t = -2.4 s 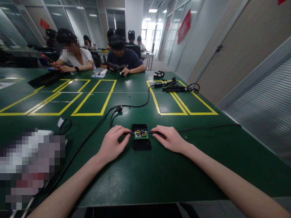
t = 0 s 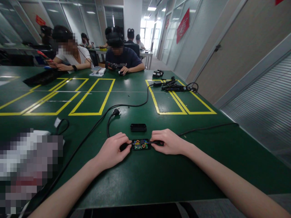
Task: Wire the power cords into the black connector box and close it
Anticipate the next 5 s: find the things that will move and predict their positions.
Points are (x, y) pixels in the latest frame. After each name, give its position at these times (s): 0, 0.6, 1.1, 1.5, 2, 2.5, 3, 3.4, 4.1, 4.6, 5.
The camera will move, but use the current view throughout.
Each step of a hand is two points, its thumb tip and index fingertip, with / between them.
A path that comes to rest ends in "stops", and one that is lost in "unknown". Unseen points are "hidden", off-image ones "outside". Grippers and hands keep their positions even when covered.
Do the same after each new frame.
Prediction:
black connector box base: (141, 148) (140, 144) (141, 145) (141, 145) (141, 145) (141, 145) (141, 146) (141, 141) (142, 146) stops
black connector box lid: (139, 128) (139, 128) (138, 127) (140, 133) (141, 133) (141, 134) (140, 141) (141, 137) (142, 143) stops
left hand: (129, 145)/(129, 149) (129, 140)/(129, 145) (135, 147)/(134, 128) (134, 148)/(137, 138) (134, 146)/(135, 135) (133, 147)/(133, 139) (132, 146)/(135, 139) (135, 142)/(137, 136) (138, 148)/(140, 142) (138, 148)/(141, 144) (138, 148)/(141, 144)
right hand: (153, 145)/(153, 146) (150, 141)/(149, 141) (146, 140)/(141, 129) (149, 135)/(145, 136) (148, 135)/(147, 128) (148, 135)/(146, 130) (150, 141)/(148, 142) (146, 143)/(142, 136) (147, 146)/(144, 142) stops

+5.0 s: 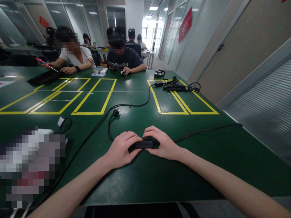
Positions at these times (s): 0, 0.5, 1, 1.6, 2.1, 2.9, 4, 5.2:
black connector box base: (144, 147) (141, 149) (143, 149) (144, 148) (142, 147) (204, 112) (202, 115) (190, 112)
black connector box lid: (144, 144) (141, 143) (143, 145) (144, 144) (143, 143) (203, 108) (204, 108) (200, 113)
left hand: (140, 148)/(143, 143) (143, 150)/(142, 133) (140, 150)/(142, 140) (140, 150)/(142, 144) (142, 149)/(141, 143) (140, 151)/(145, 141) (140, 152)/(145, 147) (141, 152)/(144, 150)
right hand: (147, 147)/(144, 142) (148, 150)/(142, 150) (145, 151)/(144, 144) (146, 150)/(144, 145) (144, 150)/(141, 143) (201, 106)/(200, 104) (207, 107)/(207, 108) (190, 113)/(193, 111)

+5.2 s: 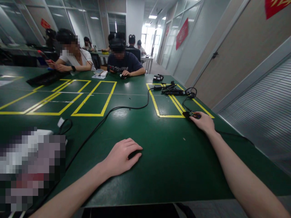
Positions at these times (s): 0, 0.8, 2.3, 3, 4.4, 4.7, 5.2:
circuit board with attached black power cords: (193, 115) (145, 148) (142, 142) (140, 140) stops
black connector box base: (187, 115) (146, 155) (146, 155) (146, 155) (143, 150) stops
black connector box lid: (197, 116) (138, 149) (139, 133) (138, 132) (139, 132) stops
left hand: (140, 154)/(143, 152) (142, 159)/(143, 142) (130, 144)/(134, 140) (133, 146)/(133, 135) (132, 147)/(133, 133) stops
right hand: (187, 117)/(190, 114) (145, 153)/(140, 145) (145, 147)/(141, 140) (149, 145)/(142, 135) (149, 148)/(146, 134) (149, 147)/(147, 134) (152, 144)/(150, 134)

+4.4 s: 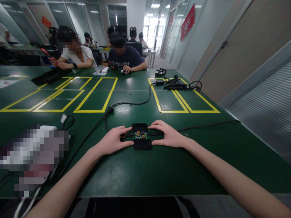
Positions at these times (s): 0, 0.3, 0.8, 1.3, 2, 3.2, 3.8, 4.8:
circuit board with attached black power cords: (141, 136) (141, 136) (141, 136) (141, 134) (142, 131) (142, 143) (142, 143) (140, 137)
black connector box base: (143, 145) (142, 144) (142, 146) (142, 146) (142, 146) (142, 146) (142, 146) (140, 139)
left hand: (133, 143)/(134, 129) (133, 143)/(134, 128) (133, 142)/(134, 128) (128, 134)/(128, 134) (127, 126)/(118, 136) (129, 135)/(116, 139) (128, 135)/(115, 139) (127, 132)/(114, 138)
right hand: (150, 144)/(147, 130) (150, 142)/(148, 130) (153, 139)/(151, 130) (155, 133)/(157, 134) (156, 126)/(167, 133) (156, 135)/(171, 136) (156, 135)/(172, 135) (153, 132)/(166, 136)

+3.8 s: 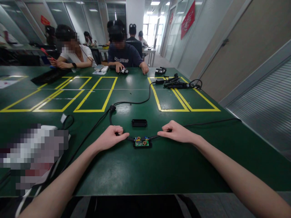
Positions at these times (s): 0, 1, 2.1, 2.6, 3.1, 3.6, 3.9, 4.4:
circuit board with attached black power cords: (142, 142) (140, 136) stops
black connector box base: (142, 146) (140, 138) stops
left hand: (128, 134)/(115, 138) (127, 131)/(114, 138) (130, 133)/(121, 139) (133, 134)/(133, 137) (133, 136)/(134, 132) (137, 142)/(136, 130) (136, 142)/(136, 133) (135, 142)/(136, 133)
right hand: (156, 133)/(172, 134) (153, 131)/(166, 135) (153, 135)/(169, 135) (152, 136)/(168, 135) (153, 138)/(168, 136) (150, 130)/(148, 126) (150, 130)/(147, 126) (148, 130)/(146, 126)

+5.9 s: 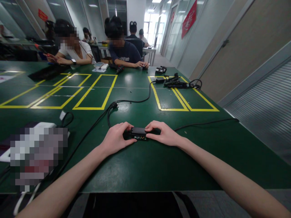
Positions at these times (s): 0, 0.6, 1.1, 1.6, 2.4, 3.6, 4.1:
black connector box lid: (139, 131) (141, 134) stops
left hand: (134, 140)/(131, 131) (134, 140)/(135, 134) (134, 139)/(134, 134) (136, 138)/(139, 132) (140, 141)/(141, 136) (142, 145)/(141, 129) (141, 141)/(138, 136)
right hand: (146, 135)/(148, 134) (147, 140)/(149, 139) (147, 141)/(146, 135) (142, 141)/(141, 134) (142, 141)/(141, 135) (146, 139)/(143, 138) (143, 142)/(142, 135)

